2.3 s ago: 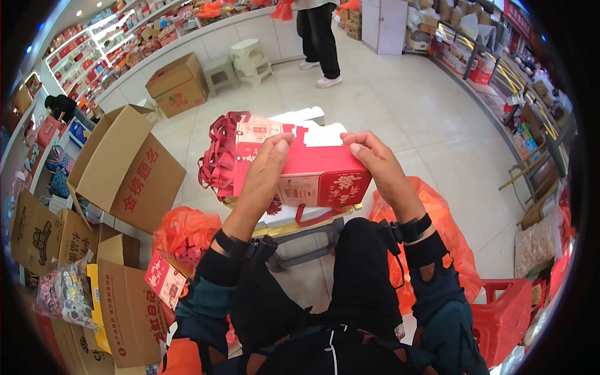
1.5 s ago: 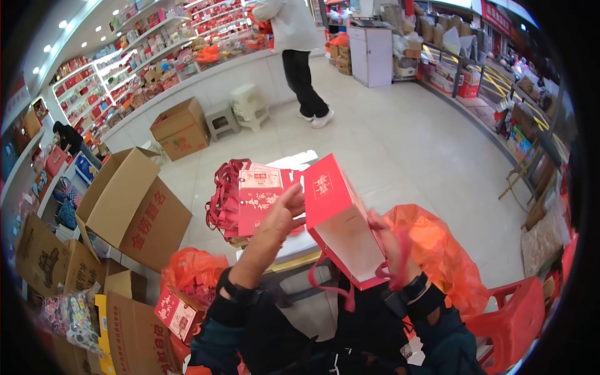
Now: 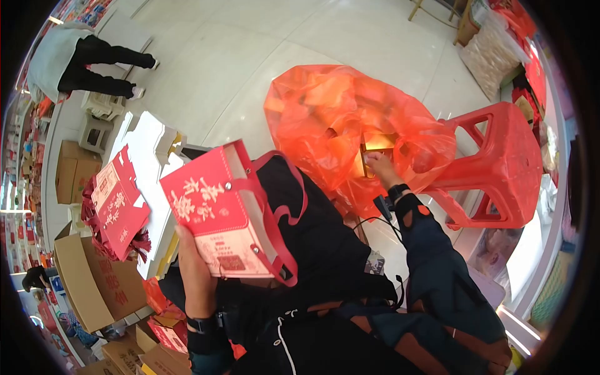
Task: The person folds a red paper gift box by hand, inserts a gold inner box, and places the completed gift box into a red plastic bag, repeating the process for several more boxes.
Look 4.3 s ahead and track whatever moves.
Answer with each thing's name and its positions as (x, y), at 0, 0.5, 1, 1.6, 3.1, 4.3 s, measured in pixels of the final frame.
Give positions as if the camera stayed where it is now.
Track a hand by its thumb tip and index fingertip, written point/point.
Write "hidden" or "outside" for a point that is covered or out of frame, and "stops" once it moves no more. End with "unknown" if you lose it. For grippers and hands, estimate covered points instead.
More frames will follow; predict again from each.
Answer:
red paper gift box with ribbon handles: (223, 214) (223, 232) (228, 230) (219, 233) (222, 282) (229, 282)
gold inner box: (377, 161) (377, 161) (370, 156) (399, 135) (231, 373) (249, 316)
left hand: (176, 227)/(200, 214) (180, 244)/(199, 229) (180, 241)/(205, 227) (172, 243)/(196, 225) (186, 282)/(212, 273) (190, 281)/(213, 272)
right hand: (366, 160)/(365, 158) (353, 166)/(365, 166) (349, 166)/(355, 167) (429, 137)/(423, 151) (260, 299)/(228, 260) (265, 270)/(245, 250)

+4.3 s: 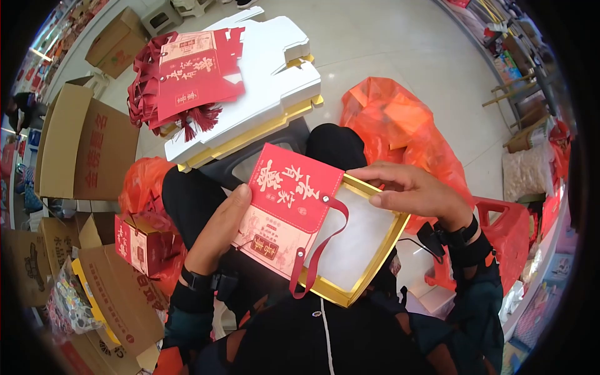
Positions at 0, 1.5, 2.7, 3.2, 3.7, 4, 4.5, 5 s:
red paper gift box with ribbon handles: (286, 210) (191, 223) (94, 240) (97, 259) (94, 256) (94, 252) (90, 231) (90, 222)
red plastic bag: (148, 202) (148, 202) (164, 257) (160, 272) (149, 279) (181, 251) (170, 252) (170, 252)
left hand: (244, 186)/(268, 192) (257, 192)/(244, 162) (143, 268)/(135, 272) (147, 295)/(145, 295) (138, 280)/(137, 277) (180, 268)/(182, 269) (128, 273)/(136, 266) (135, 270)/(140, 262)
right hand: (374, 204)/(352, 181) (342, 195)/(345, 193) (112, 206)/(116, 178) (110, 211)/(117, 203) (102, 218)/(110, 211) (107, 209)/(115, 204) (106, 187)/(113, 183) (109, 175)/(121, 166)

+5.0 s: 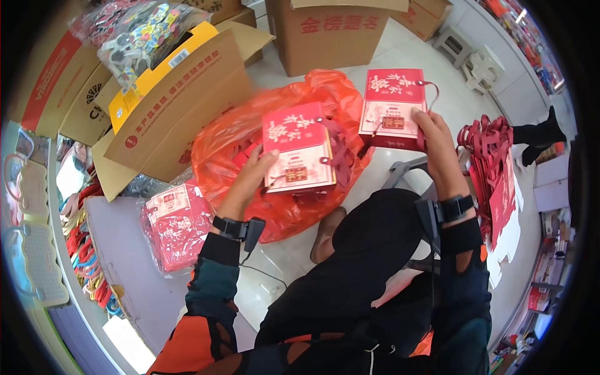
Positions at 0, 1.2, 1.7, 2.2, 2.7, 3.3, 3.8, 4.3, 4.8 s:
red paper gift box with ribbon handles: (394, 109) (352, 110) (341, 97) stops
stack of red and gold gift boxes: (300, 150) (288, 153) (280, 156) (272, 159) (305, 161) (282, 156) (269, 147) (271, 144) (270, 154)
left hand: (275, 152)/(273, 144) (257, 159)/(259, 151) (246, 162)/(252, 154) (231, 169)/(243, 165) (264, 185)/(279, 181) (247, 174)/(258, 171) (229, 186)/(222, 177) (231, 131)/(208, 117) (242, 147)/(227, 135)
right hand: (416, 110)/(412, 113) (354, 136)/(356, 133) (329, 166)/(333, 172) (314, 158)/(321, 165) (345, 146)/(354, 136) (308, 123)/(312, 108) (289, 109)/(309, 95) (300, 143)/(314, 99) (303, 143)/(313, 104)

